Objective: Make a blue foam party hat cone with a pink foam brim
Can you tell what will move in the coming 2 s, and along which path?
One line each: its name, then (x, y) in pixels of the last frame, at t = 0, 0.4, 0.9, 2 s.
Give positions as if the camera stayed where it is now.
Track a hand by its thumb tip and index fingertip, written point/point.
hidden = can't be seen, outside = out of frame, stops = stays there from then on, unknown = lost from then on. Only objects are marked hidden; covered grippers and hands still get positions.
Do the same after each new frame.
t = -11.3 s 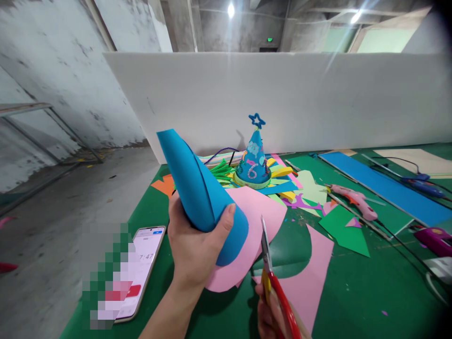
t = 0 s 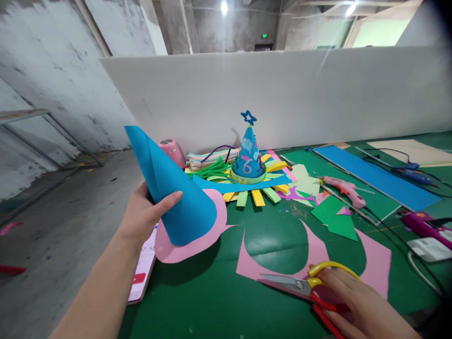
blue foam cone hat with pink brim: (178, 200) (160, 201) (171, 217) (224, 228)
red and yellow scissors: (308, 288) (290, 236) (290, 218) (290, 219)
pink foam scrap with curved cutout: (375, 269) (386, 270) (386, 270) hidden
pink foam brim offcut: (272, 282) (290, 289) (290, 289) hidden
left hand: (180, 194)/(169, 176) (160, 193)/(145, 178) (170, 209)/(157, 190) (230, 229)/(224, 199)
right hand: (328, 303)/(312, 284) (300, 250)/(295, 232) (275, 237)/(270, 223) (344, 263)/(341, 242)

